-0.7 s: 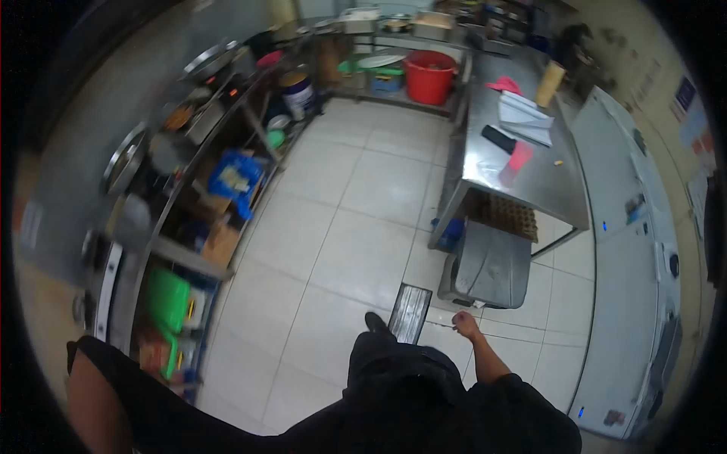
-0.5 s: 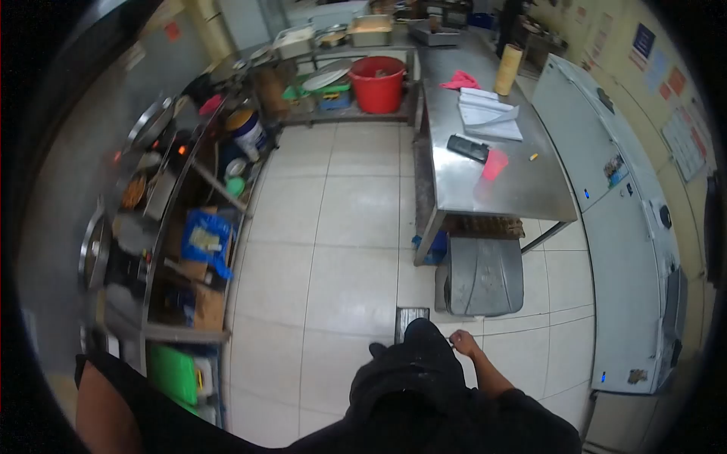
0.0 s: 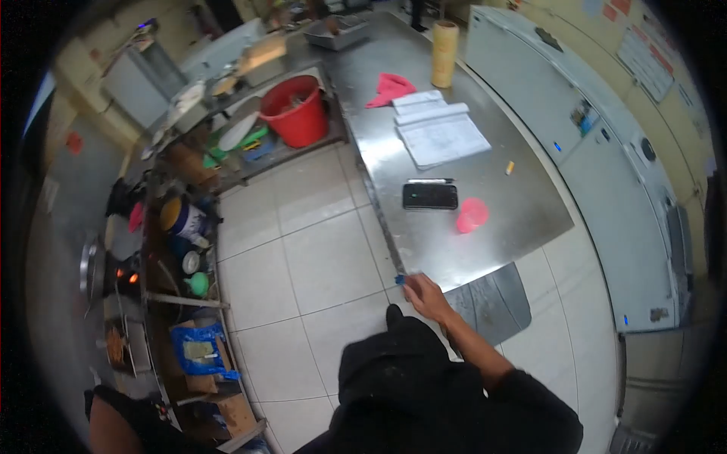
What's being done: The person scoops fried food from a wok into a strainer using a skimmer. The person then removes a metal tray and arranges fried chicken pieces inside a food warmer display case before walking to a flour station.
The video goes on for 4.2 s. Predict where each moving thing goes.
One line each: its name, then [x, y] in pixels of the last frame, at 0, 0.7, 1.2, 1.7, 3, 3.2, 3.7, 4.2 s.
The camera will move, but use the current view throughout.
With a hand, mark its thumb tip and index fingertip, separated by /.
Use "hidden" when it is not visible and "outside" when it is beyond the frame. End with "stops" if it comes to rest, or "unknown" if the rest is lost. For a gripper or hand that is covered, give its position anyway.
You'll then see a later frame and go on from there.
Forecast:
left hand: [306, 430]/[329, 389] [261, 128]/[273, 126] [260, 84]/[268, 85] [229, 15]/[235, 13] [138, 75]/[141, 72] [126, 83]/[129, 84] [135, 110]/[140, 112] [179, 121]/[183, 122]
right hand: [406, 289]/[408, 282] [378, 233]/[383, 235] [333, 193]/[339, 209] [320, 110]/[325, 112] [216, 109]/[207, 119] [195, 118]/[187, 128] [192, 121]/[180, 131] [193, 122]/[180, 130]

